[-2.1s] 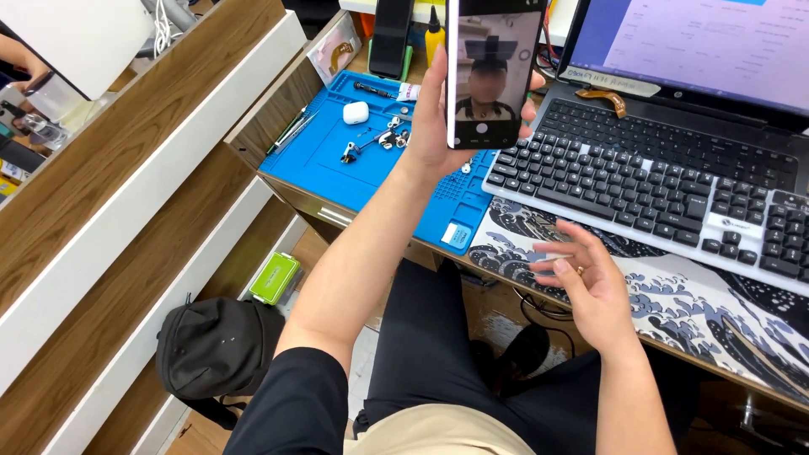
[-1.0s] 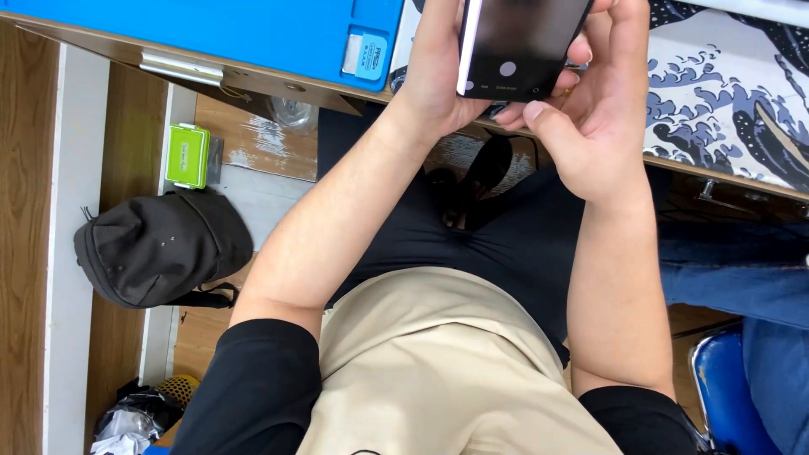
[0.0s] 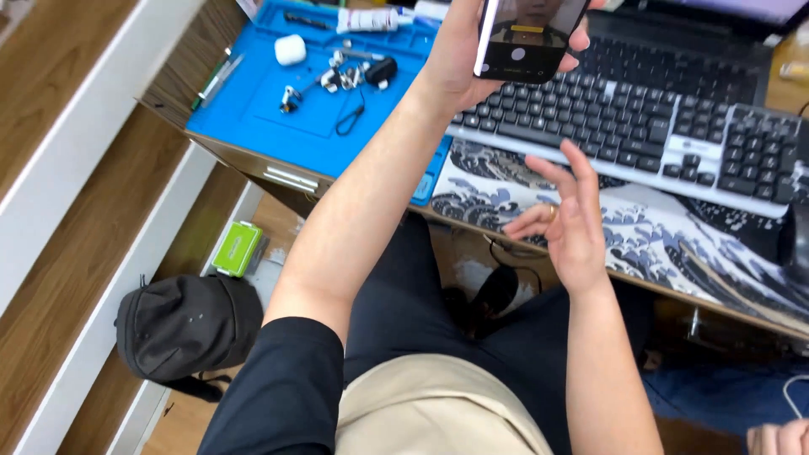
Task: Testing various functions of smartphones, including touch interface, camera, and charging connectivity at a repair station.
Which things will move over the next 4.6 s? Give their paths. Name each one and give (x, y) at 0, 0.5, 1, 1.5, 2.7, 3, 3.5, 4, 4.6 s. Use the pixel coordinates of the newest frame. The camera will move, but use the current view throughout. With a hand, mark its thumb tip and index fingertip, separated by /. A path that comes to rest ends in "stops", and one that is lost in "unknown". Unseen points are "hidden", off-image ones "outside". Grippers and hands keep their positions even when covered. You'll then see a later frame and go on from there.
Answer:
blue smartphone: (533, 15) outside (528, 99) (511, 171) (513, 161) (470, 108) (344, 91) (324, 106) (298, 119)
left hand: outside/(594, 0) outside (473, 61)/(564, 103) (483, 143)/(526, 164) (479, 132)/(530, 148) (412, 64)/(509, 69) (222, 79)/(407, 38) (186, 111)/(348, 52) (172, 131)/(343, 85)
right hand: (569, 199)/(565, 147) (538, 200)/(554, 147) (543, 198)/(589, 140) (529, 211)/(553, 160) (529, 202)/(554, 154) (564, 208)/(552, 161) (417, 280)/(419, 211) (395, 290)/(389, 208) (371, 280)/(363, 230)

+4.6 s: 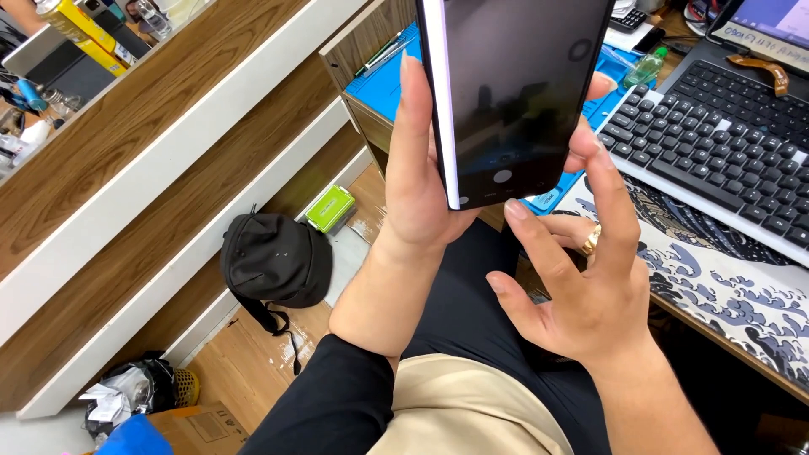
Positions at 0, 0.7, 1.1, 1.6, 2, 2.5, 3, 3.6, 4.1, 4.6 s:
blue smartphone: (516, 86) (203, 155) (207, 167) (395, 207) (512, 255) (517, 272) (522, 286) (515, 282) (466, 172) (415, 119)
left hand: (410, 70)/(566, 66) (97, 249)/(306, 114) (100, 270)/(308, 131) (357, 317)/(375, 140) (507, 330)/(521, 219) (509, 341)/(527, 241) (505, 352)/(535, 249) (511, 342)/(545, 261) (344, 257)/(475, 174) (306, 165)/(422, 136)
right hand: (500, 259)/(515, 209) (351, 282)/(333, 213) (356, 280)/(335, 215) (475, 227)/(511, 150) (653, 272)/(634, 204) (584, 262)/(597, 228) (633, 251)/(595, 236) (597, 255)/(605, 255) (714, 279)/(644, 210) (469, 288)/(465, 240)

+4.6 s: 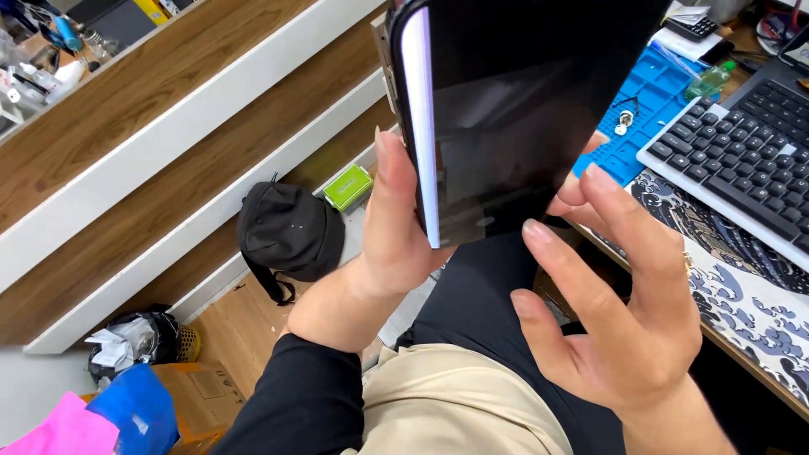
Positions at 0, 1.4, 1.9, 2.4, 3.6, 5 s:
blue smartphone: (506, 101) (417, 116) (592, 218) (602, 226) (608, 235) (631, 269)
left hand: (383, 135)/(508, 120) (313, 150)/(446, 103) (517, 193)/(603, 227) (519, 201)/(571, 219) (545, 198)/(624, 226) (544, 254)/(569, 242)
right hand: (530, 282)/(535, 233) (455, 276)/(467, 212) (584, 363)/(649, 312) (584, 362)/(631, 319) (598, 353)/(631, 323) (615, 400)/(655, 314)

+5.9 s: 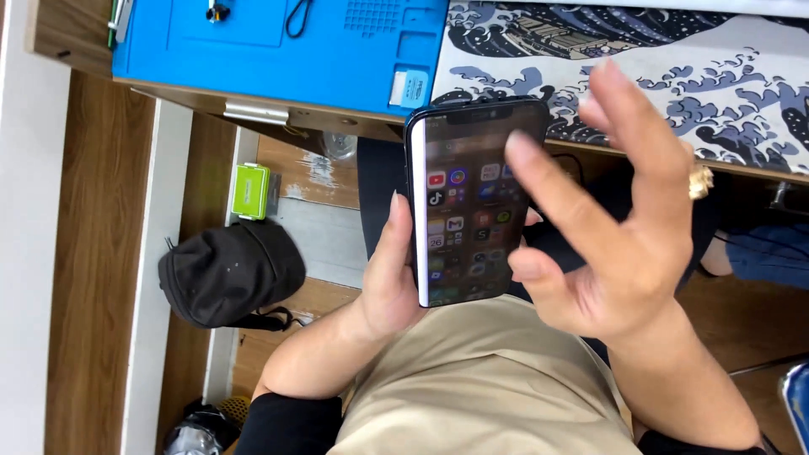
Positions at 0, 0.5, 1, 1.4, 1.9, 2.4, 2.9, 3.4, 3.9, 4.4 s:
blue smartphone: (474, 202) (517, 169) (533, 152) (530, 154) (534, 143) (563, 178) (595, 248) (597, 234) (598, 229) (584, 234)
left hand: (399, 196)/(509, 193) (452, 160)/(523, 164) (478, 151)/(522, 150) (479, 154)/(534, 155) (489, 132)/(563, 161) (506, 162)/(586, 209) (547, 250)/(591, 314) (555, 230)/(608, 290) (556, 218)/(617, 284) (536, 222)/(623, 275)
right hand: (528, 270)/(515, 144) (558, 222)/(561, 182) (541, 243)/(526, 209) (558, 238)/(551, 202) (587, 232)/(589, 185) (684, 189)/(690, 128) (701, 143)/(575, 182) (692, 134)/(585, 189) (691, 132)/(583, 186) (683, 138)/(556, 176)

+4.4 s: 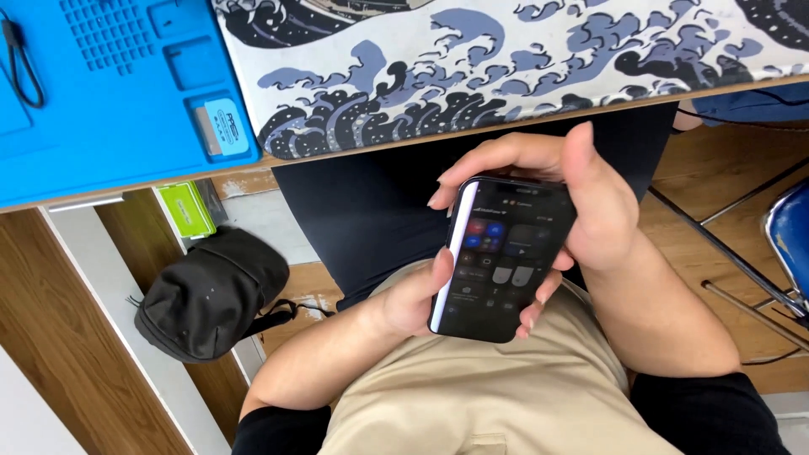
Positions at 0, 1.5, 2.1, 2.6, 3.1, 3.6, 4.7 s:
blue smartphone: (499, 259) (402, 253) (401, 218) (380, 231) (522, 140) (504, 111) (546, 97)
black charging cable: hidden hidden (702, 122) (680, 150) (769, 231) (779, 352) (677, 215)
left hand: (441, 255)/(565, 261) (448, 291)/(447, 134) (432, 231)/(435, 93) (397, 263)/(409, 86) (530, 100)/(611, 64) (488, 75)/(570, 13) (432, 195)/outside

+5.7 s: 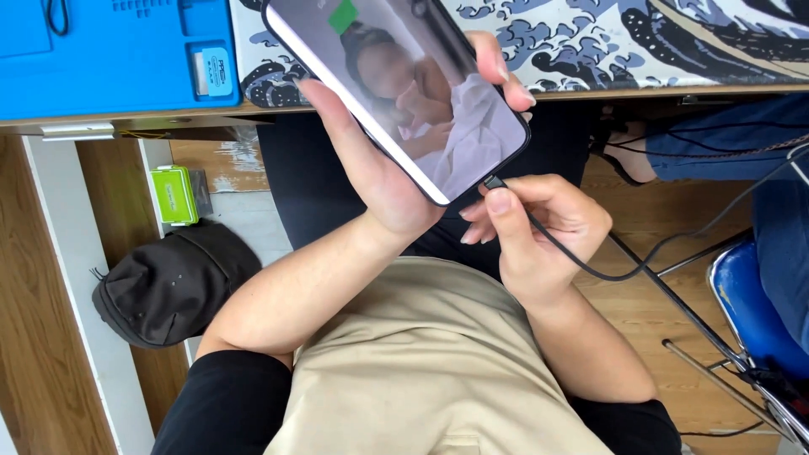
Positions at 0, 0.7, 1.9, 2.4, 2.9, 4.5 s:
blue smartphone: (398, 82) (447, 64) (453, 45) (427, 51) (427, 51) outside
black charging cable: (588, 268) (560, 272) hidden hidden hidden hidden
left hand: (309, 89)/(474, 69) (331, 97)/(561, 11) (470, 112)/outside outside outside outside
right hand: (499, 189)/(493, 197) (480, 210)/(469, 228) outside outside outside unknown

